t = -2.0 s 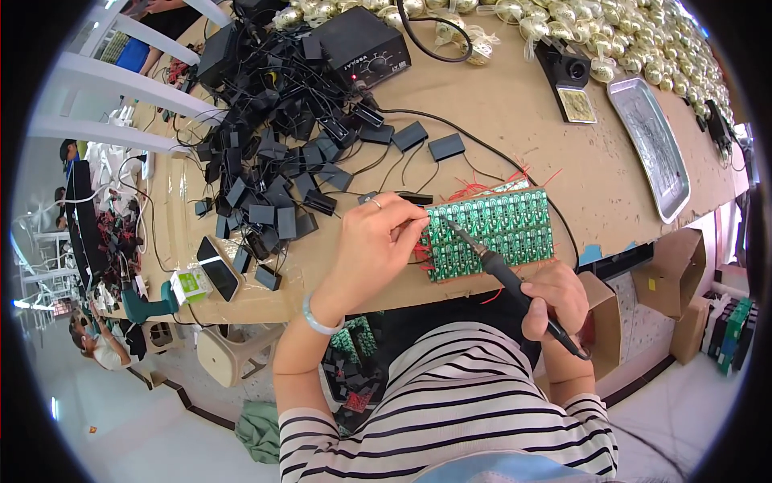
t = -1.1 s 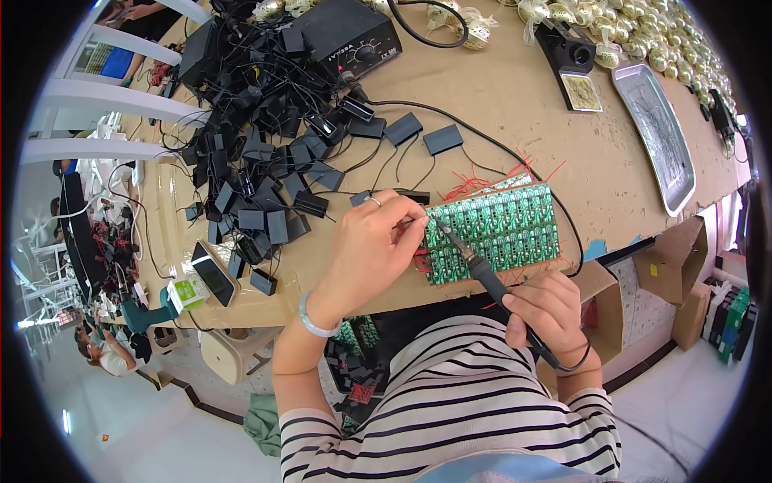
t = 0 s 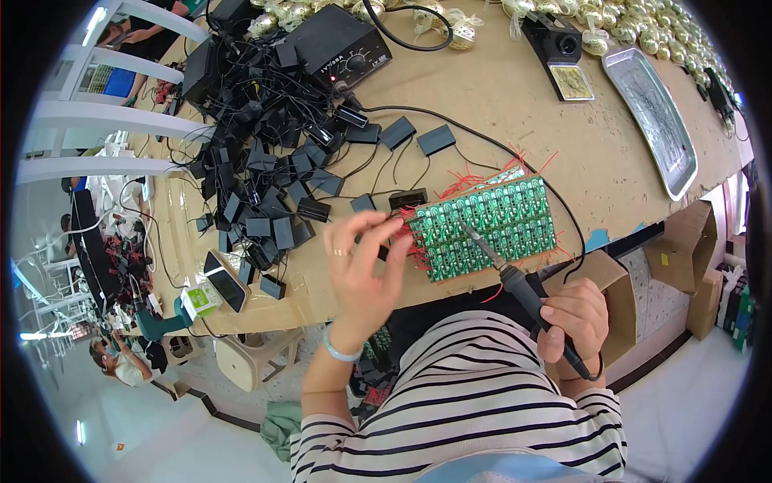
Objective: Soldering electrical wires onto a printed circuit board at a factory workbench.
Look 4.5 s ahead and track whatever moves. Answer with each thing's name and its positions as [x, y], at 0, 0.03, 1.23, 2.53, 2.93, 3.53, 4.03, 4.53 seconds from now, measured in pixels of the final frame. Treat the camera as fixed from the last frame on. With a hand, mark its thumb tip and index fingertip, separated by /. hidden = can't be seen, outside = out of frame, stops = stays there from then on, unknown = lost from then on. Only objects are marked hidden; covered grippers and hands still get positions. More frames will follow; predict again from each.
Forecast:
black soldering iron: [528, 298] [527, 298] [504, 302] [530, 297] [542, 300] [530, 300] [522, 291] [508, 279]
black battery box with wires: [314, 209] [314, 209] [314, 209] [314, 209] [314, 209] [330, 244] hidden hidden
left hand: [405, 240]/[397, 225] [405, 248]/[397, 232] [423, 243]/[422, 238] [424, 240]/[422, 237] [355, 223]/[356, 215] [285, 214]/[295, 201] [405, 217]/[424, 197] [427, 219]/[424, 215]
right hand: [543, 321]/[543, 308] [544, 322]/[544, 308] [524, 313]/[517, 306] [548, 317]/[548, 307] [564, 320]/[563, 308] [549, 318]/[549, 309] [542, 303]/[541, 295] [526, 290]/[524, 281]

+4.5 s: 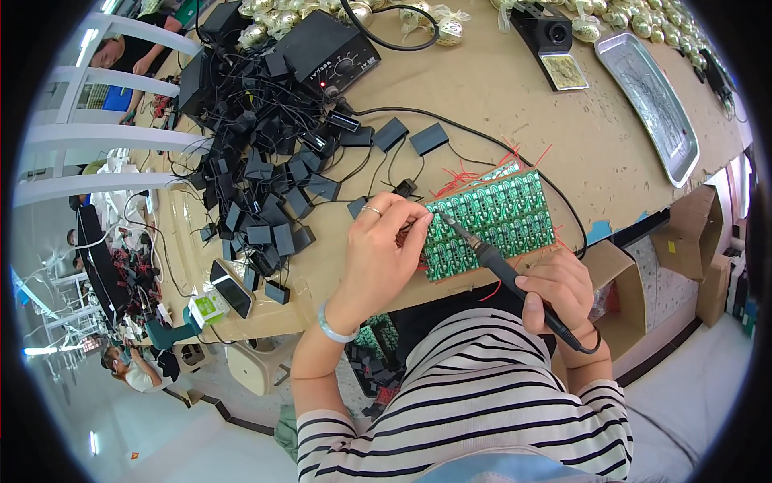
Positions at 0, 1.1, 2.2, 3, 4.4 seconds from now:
black soldering iron: [507, 275] [521, 279] [533, 289] [517, 299] [525, 304]
left hand: [424, 219]/[421, 214] [425, 220]/[421, 216] [391, 191]/[378, 189] [427, 244]/[430, 237] [431, 242]/[434, 239]
right hand: [526, 286]/[522, 277] [542, 295]/[538, 286] [553, 304]/[550, 296] [539, 311]/[534, 304] [528, 355]/[543, 314]

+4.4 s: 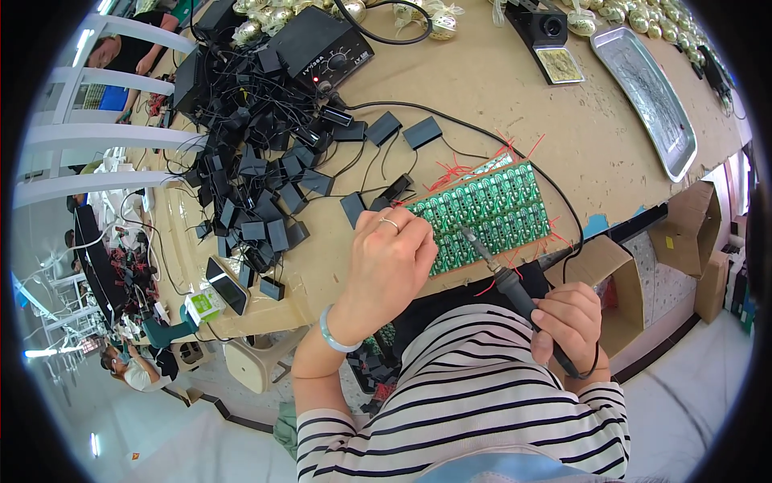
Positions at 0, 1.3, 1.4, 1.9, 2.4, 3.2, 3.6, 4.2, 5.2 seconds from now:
black soldering iron: [520, 299] [531, 295] [536, 298] [530, 294] [516, 273] [497, 276] [540, 277] [543, 283] [514, 293]
black battery box with wires: hidden [295, 239] [297, 238] [339, 210] hidden hidden hidden [362, 211] hidden
left hand: [424, 237]/[427, 234] [272, 228]/[268, 223] [280, 226]/[276, 221] [291, 210]/[271, 188] [421, 208]/[419, 205] [414, 221]/[421, 209] [418, 218]/[421, 211] [404, 222]/[353, 163] [427, 232]/[433, 227]
right hand: [523, 351]/[538, 310] [556, 324]/[555, 309] [559, 326]/[558, 310] [549, 310]/[548, 301] [536, 286]/[533, 278] [510, 293]/[514, 291] [535, 328]/[553, 288] [548, 319]/[559, 290] [535, 308]/[530, 299]

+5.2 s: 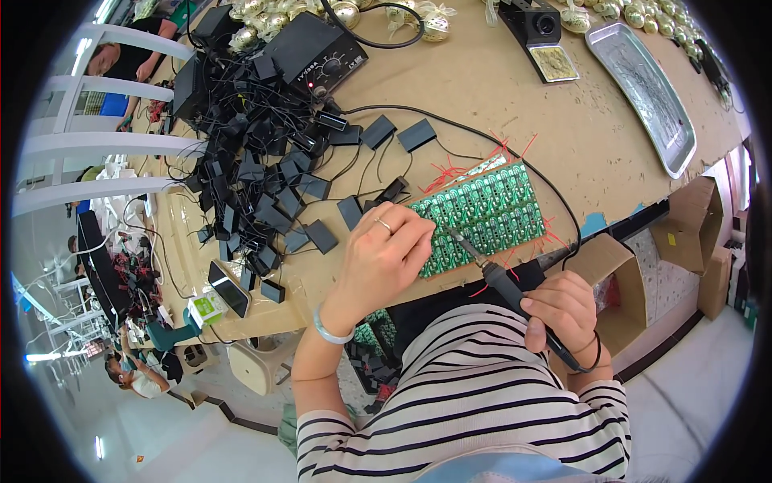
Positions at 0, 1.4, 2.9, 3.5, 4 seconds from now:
black soldering iron: [510, 293] [533, 289] [521, 272] [507, 270] [535, 277]
left hand: [424, 234]/[429, 228] [422, 236]/[428, 224] [426, 212]/[433, 200] [435, 205]/[432, 203] [433, 206]/[432, 202]
right hand: [532, 308]/[527, 299] [554, 313]/[552, 299] [543, 287]/[541, 279] [527, 290]/[522, 278] [547, 302]/[552, 285]

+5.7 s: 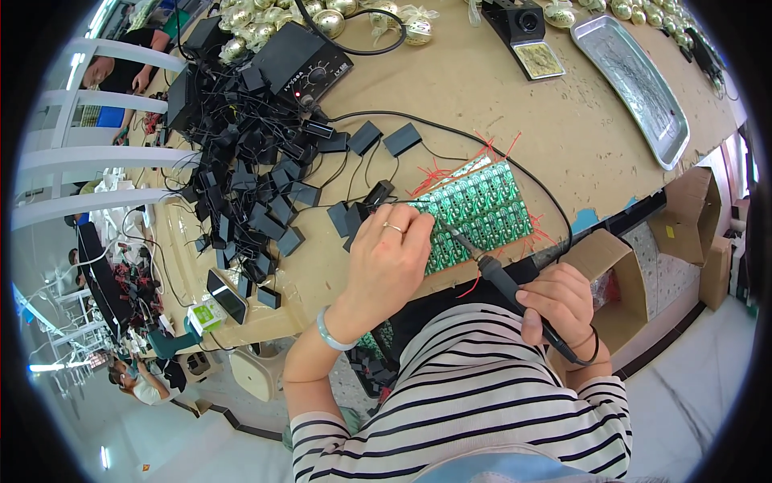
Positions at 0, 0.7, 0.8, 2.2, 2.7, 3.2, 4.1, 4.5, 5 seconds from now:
black soldering iron: [508, 287] [531, 291] [529, 291] [525, 279] [511, 267] [508, 265] [534, 278] [540, 279] [529, 286]
left hand: [422, 237]/[427, 221] [424, 239]/[425, 229] [424, 238]/[425, 229] [379, 210]/[385, 199] [422, 202]/[424, 199] [421, 202]/[424, 200] [423, 201]/[424, 199] [395, 236]/[402, 221] [420, 220]/[435, 204]
right hand: [528, 300]/[523, 292] [528, 347]/[547, 301] [527, 347]/[546, 301] [545, 295]/[542, 286] [535, 281]/[532, 274] [530, 281]/[525, 274] [554, 297]/[552, 287] [559, 300]/[556, 289] [551, 306]/[548, 295]

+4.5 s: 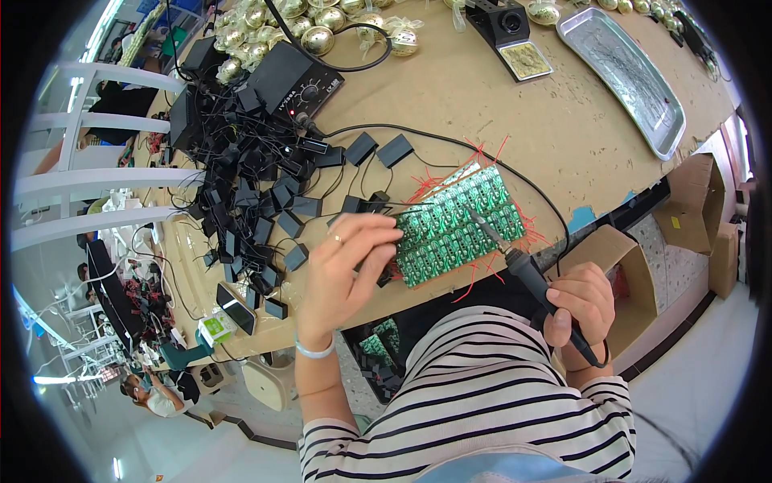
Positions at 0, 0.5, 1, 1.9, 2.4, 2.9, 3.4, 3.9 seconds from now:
black soldering iron: [533, 281] [523, 289] [514, 288] [537, 287] [549, 287] [538, 282] [527, 277] [516, 262]
black battery box with wires: [353, 206] [352, 216] [357, 216] [358, 213] [370, 208] [382, 204] hidden hidden
black battery box with wires: hidden hidden hidden hidden [259, 284] [270, 274] [369, 290] [385, 280]
left hand: [389, 247]/[394, 232] [413, 230]/[425, 214] [433, 229]/[431, 223] [434, 225]/[431, 224] [412, 218]/[397, 206] [280, 281]/[276, 281] [403, 221]/[409, 215] [432, 198]/[428, 197]
right hand: [554, 302]/[550, 291] [546, 307]/[542, 298] [534, 300]/[530, 293] [556, 311]/[556, 296] [572, 313]/[570, 296] [562, 306]/[559, 290] [550, 284]/[546, 278] [539, 273]/[534, 265]

